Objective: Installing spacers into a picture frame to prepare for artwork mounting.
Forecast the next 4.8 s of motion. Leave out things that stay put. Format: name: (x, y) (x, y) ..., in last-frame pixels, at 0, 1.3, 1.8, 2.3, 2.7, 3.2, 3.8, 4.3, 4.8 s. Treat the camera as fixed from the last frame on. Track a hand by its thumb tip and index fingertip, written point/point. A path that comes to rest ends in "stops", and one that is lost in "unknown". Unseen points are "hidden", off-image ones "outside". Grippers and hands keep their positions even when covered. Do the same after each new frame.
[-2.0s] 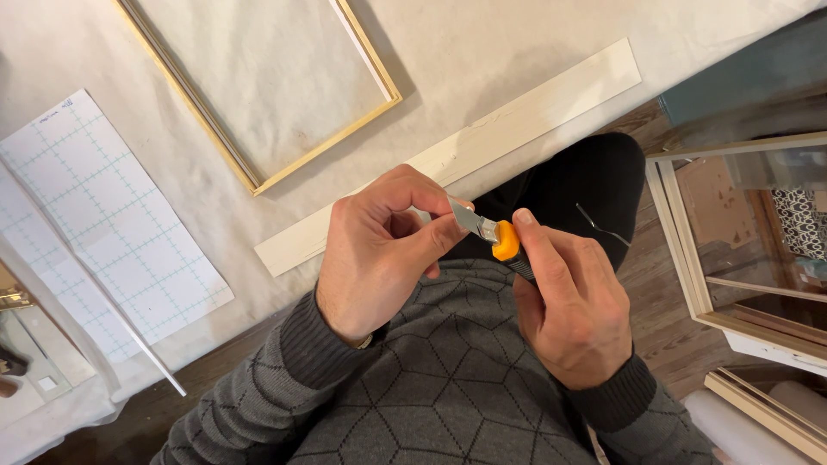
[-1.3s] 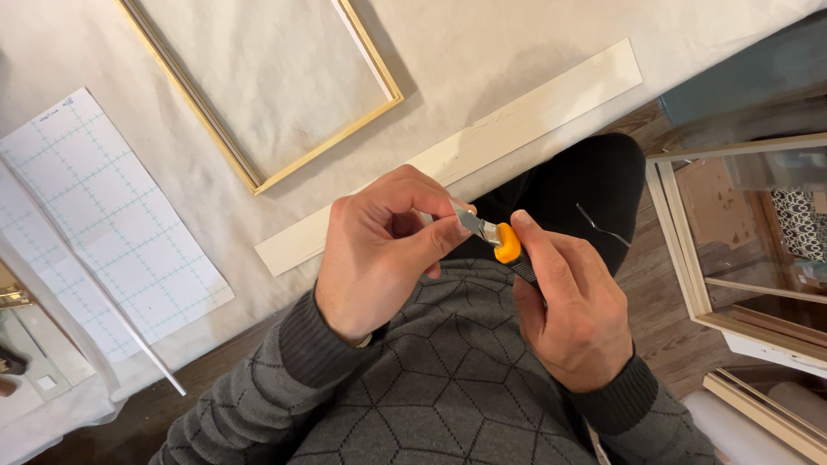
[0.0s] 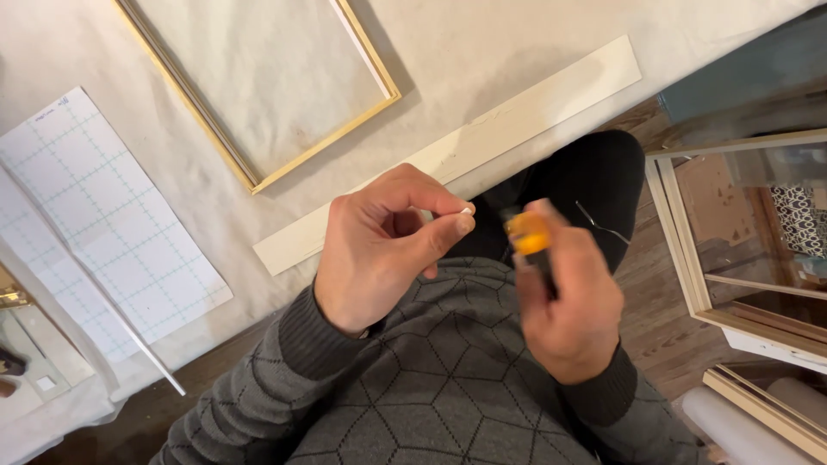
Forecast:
yellow and black utility knife: (534, 245) (518, 249) (514, 248) (513, 250) (513, 253) (515, 255) (579, 208) (554, 216) (538, 71)
short white spacer strip: (433, 216) (429, 218) (424, 221) (419, 229) (419, 231) (426, 226) (433, 216) (434, 218) (400, 207)
left hand: (456, 226)/(461, 218) (464, 223)/(462, 205) (459, 224)/(460, 213) (455, 226)/(457, 216) (454, 231)/(459, 221) (451, 232)/(458, 219) (461, 223)/(462, 216) (461, 222)/(472, 209) (434, 213)/(426, 198)
right hand: (516, 270)/(526, 211) (507, 257)/(513, 208) (511, 256)/(519, 209) (509, 263)/(518, 211) (509, 264)/(515, 216) (511, 264)/(517, 215) (561, 226)/(573, 193) (538, 234)/(538, 207) (531, 113)/(553, 51)

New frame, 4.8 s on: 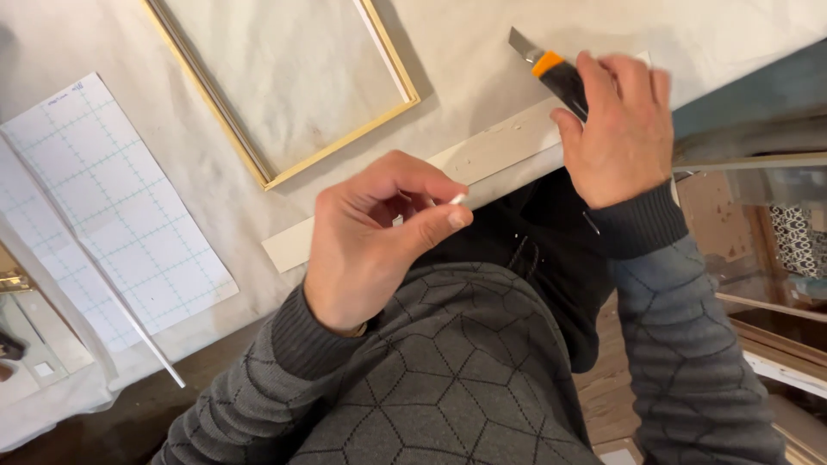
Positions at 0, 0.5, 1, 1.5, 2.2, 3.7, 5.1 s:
yellow and black utility knife: (561, 80) (618, 64) stops
short white spacer strip: (429, 207) (353, 144) (409, 131) (354, 152) (359, 154) (354, 151) (373, 146)
left hand: (463, 215)/(455, 200) (274, 113)/(255, 112) (256, 175)/(264, 164) (279, 179)/(263, 186) (285, 194)/(279, 191) (323, 190)/(306, 177) (359, 166)/(357, 146)
right hand: (553, 121)/(580, 62) (452, 175)/(450, 155) (465, 104)/(458, 97) (413, 131)/(400, 120) (412, 136)/(397, 124) (408, 134)/(392, 122) (414, 98)/(424, 62)

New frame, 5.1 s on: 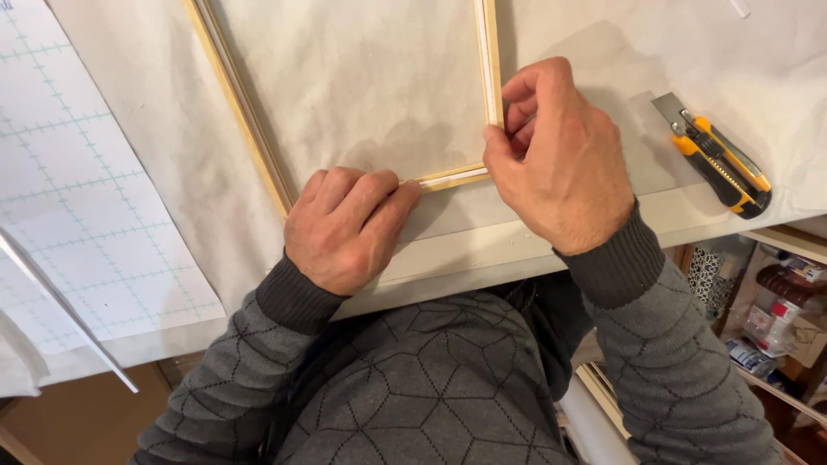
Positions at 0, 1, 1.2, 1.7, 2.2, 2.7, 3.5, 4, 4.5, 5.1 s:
yellow and black utility knife: (716, 160) (716, 160) (710, 162) (707, 169) (722, 205) (685, 333) (479, 202) (488, 202) (494, 205) (502, 208)
short white spacer strip: (429, 182) (463, 177) (466, 176) (469, 177) (467, 176) (462, 181) (345, 215) stops
left hand: (405, 202)/(413, 184) (477, 183)/(479, 167) (479, 179)/(482, 169) (479, 183)/(482, 172) (484, 186)/(484, 174) (482, 185)/(489, 168) (449, 228)/(458, 205) (464, 205)/(475, 186) (467, 215)/(472, 192) (463, 214)/(473, 185)
right hand: (489, 129)/(520, 94) (697, 160)/(725, 145) (716, 200)/(733, 180) (680, 183)/(723, 168) (763, 163)/(774, 161) (596, 326)/(727, 244) (466, 199)/(473, 145) (469, 185)/(483, 141) (468, 188)/(487, 141) (475, 190)/(494, 147)

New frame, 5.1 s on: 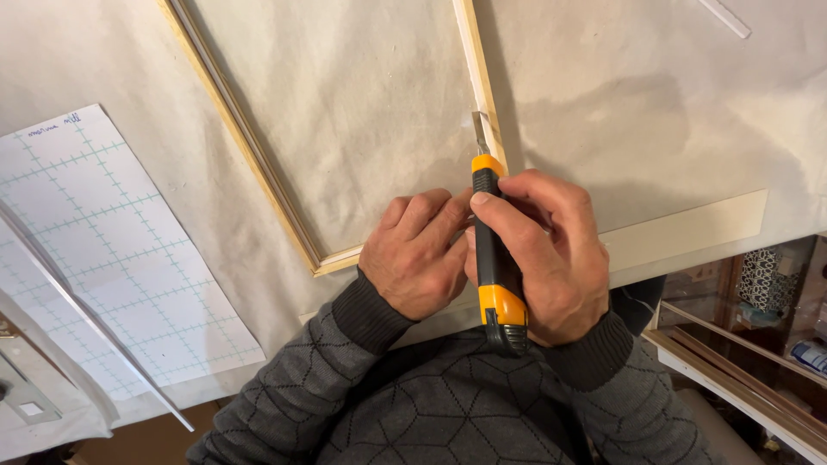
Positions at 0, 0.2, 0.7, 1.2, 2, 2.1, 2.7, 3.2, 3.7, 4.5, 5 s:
yellow and black utility knife: (496, 245) (499, 246) (727, 242) (593, 263) (529, 275) (540, 277) (592, 248) (531, 272) (518, 272) stops
short white spacer strip: (351, 254) (351, 254) (447, 224) (442, 219) (437, 224) (437, 224) (429, 231) (433, 229) stops
left hand: (464, 246)/(471, 220) (466, 241)/(475, 217) (470, 226)/(490, 199) (472, 224)/(496, 196) (470, 221)/(488, 198) (471, 223)/(489, 197) (466, 228)/(487, 204) (468, 227)/(484, 204) (473, 215)/(483, 202) stops
right hand: (470, 229)/(480, 194) (474, 227)/(485, 194) (773, 276)/(779, 216) (569, 303)/(627, 267) (514, 292)/(545, 260) (519, 290)/(550, 255) (597, 274)/(598, 224) (517, 287)/(544, 260) (507, 286)/(529, 261) stops

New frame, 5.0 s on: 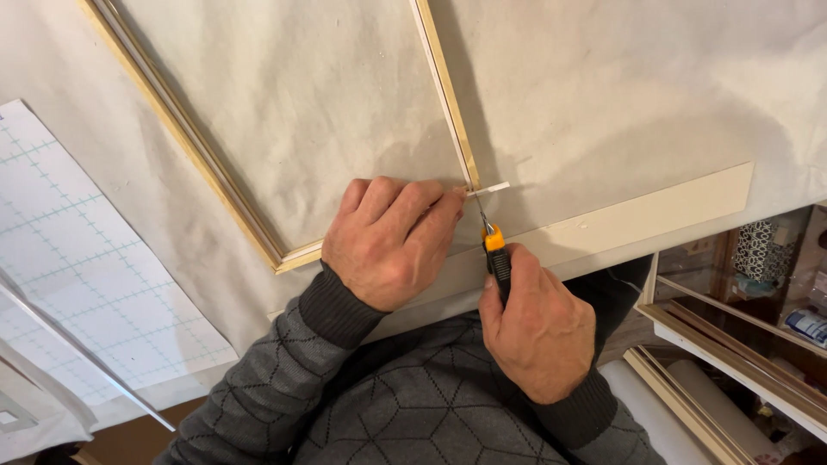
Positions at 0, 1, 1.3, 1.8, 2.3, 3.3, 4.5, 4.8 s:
yellow and black utility knife: (499, 261) (497, 262) (498, 263) (499, 266) (621, 170) (666, 285) (576, 292) (604, 269)
short white spacer strip: (406, 218) (405, 218) (406, 220) (386, 226) (384, 227) (134, 166) (147, 227) (147, 227)
left hand: (448, 209)/(457, 190) (449, 208)/(457, 190) (449, 208)/(457, 193) (448, 212)/(459, 193) (449, 218)/(458, 198) (138, 140)/(132, 130) (463, 149)/(458, 141) (468, 152)/(460, 143)
right hand: (488, 279)/(514, 247) (487, 280)/(514, 248) (487, 281)/(516, 250) (488, 283)/(516, 258) (600, 178)/(650, 165) (711, 254)/(682, 210) (520, 242)/(570, 215) (544, 232)/(590, 206)

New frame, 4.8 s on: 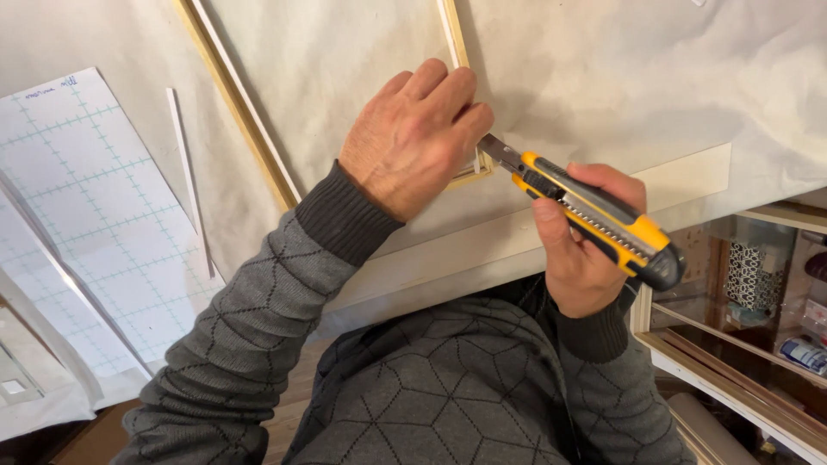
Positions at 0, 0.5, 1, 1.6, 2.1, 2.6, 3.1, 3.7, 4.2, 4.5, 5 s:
yellow and black utility knife: (588, 214) (624, 196) (629, 161) (640, 172) stops
long white spacer strip: (450, 39) (440, 35) (299, 106) (432, 50) (443, 36) (433, 9) (426, 24) (419, 29) (419, 18) (429, 10) (427, 3)
left hand: (473, 129)/(466, 119) (464, 140)/(472, 121) (480, 177)/(505, 157) (475, 192)/(480, 181) (468, 185)/(474, 171) (356, 204)/(357, 182) (295, 201)/(293, 188) (270, 188)/(260, 177) (289, 227)/(280, 222) (310, 252)/(290, 238) (306, 250)/(288, 237)
right hand: (538, 204)/(578, 179) (598, 183)/(613, 163) (653, 173)/(632, 146) (491, 229)/(508, 217) (480, 200)/(500, 205) (479, 175)/(504, 193) (482, 154)/(506, 171) (472, 156)/(491, 161) (468, 132)/(482, 122) (461, 71)/(488, 54) (471, 62)/(483, 55)

